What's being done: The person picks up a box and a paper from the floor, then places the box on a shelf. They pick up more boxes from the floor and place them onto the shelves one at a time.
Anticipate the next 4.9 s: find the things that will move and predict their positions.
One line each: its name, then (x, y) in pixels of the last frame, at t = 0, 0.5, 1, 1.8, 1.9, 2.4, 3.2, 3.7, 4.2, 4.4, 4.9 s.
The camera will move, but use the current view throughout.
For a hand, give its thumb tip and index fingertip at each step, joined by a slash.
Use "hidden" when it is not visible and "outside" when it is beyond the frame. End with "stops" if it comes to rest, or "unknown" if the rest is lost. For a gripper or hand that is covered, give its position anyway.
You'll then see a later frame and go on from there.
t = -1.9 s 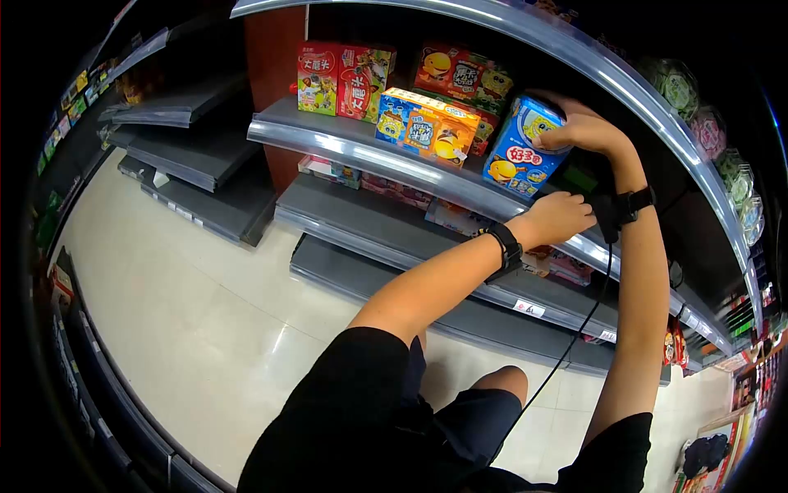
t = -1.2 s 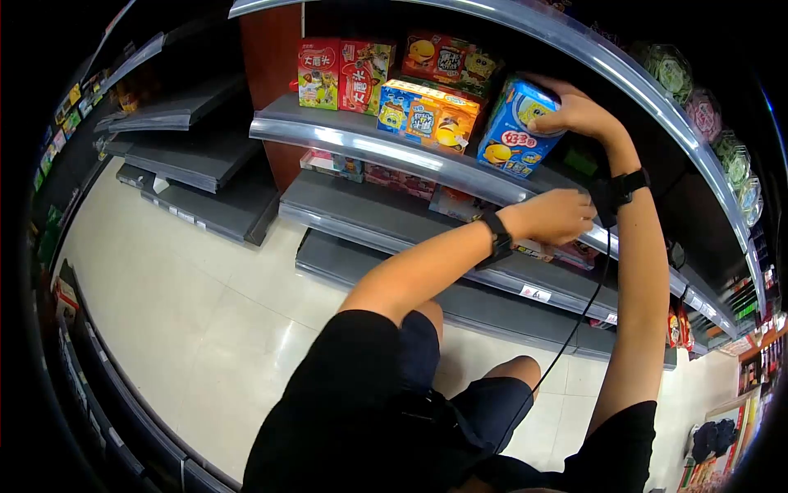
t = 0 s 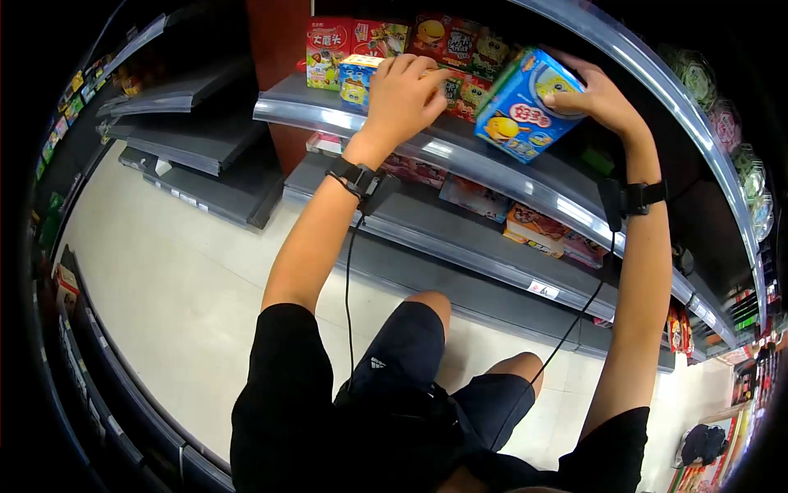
blue SpongeBob snack box: (531, 106) (478, 91) (507, 78) (529, 116) stops
green SpongeBob snack box: (496, 86) (440, 68) (440, 68) (474, 82) (472, 83) (465, 89) (478, 87) (473, 79) stops
orange and blue snack box: (384, 84) (375, 82) (371, 83) (373, 82) (373, 82) (366, 80) (394, 78) (396, 77) (400, 75) (412, 75) (422, 79)
left hand: (440, 88)/(446, 73) (438, 86)/(437, 72) (436, 89)/(437, 72) (437, 90)/(439, 74) (436, 89)/(438, 74) (432, 77)/(427, 61) (468, 99)/(469, 95) (470, 96)/(471, 89) stops
right hand: (543, 102)/(541, 56) (481, 81)/(486, 44) (532, 67)/(537, 35) (491, 69)/(497, 43) (488, 66)/(494, 45) (473, 58)/(486, 47) (506, 39)/(514, 35) (535, 37)/(541, 26) (541, 55)/(551, 32) (554, 74)/(559, 54) (528, 86)/(529, 68)

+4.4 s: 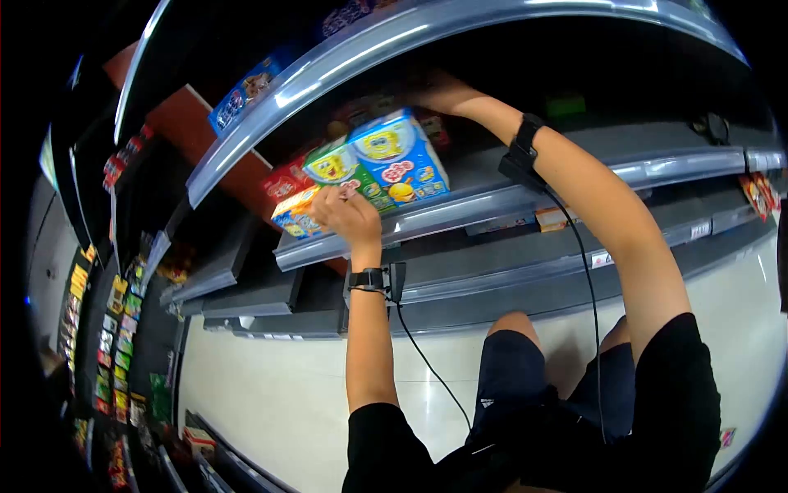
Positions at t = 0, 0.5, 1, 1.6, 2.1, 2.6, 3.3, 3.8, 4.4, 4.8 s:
light green snack box: (565, 105) (565, 105) (565, 105) (565, 105) (565, 105) (565, 105) (560, 103) (544, 112) (540, 99) (527, 93)
left hand: (351, 189)/(343, 187) (350, 188)/(344, 187) (349, 187)/(342, 187) (349, 187)/(340, 186) (349, 186)/(342, 186) (350, 186)/(345, 186) (347, 189)/(338, 190) (378, 193)/(371, 190) (534, 116)/(495, 84) (522, 88)/(488, 36)
right hand: (393, 105)/(392, 79) (404, 122)/(399, 103) (412, 123)/(404, 102) (434, 126)/(430, 108) (432, 130)/(431, 112) (432, 130)/(427, 111) (532, 85)/(535, 69) (553, 136)/(559, 83) (558, 132)/(564, 100) (553, 140)/(560, 134)

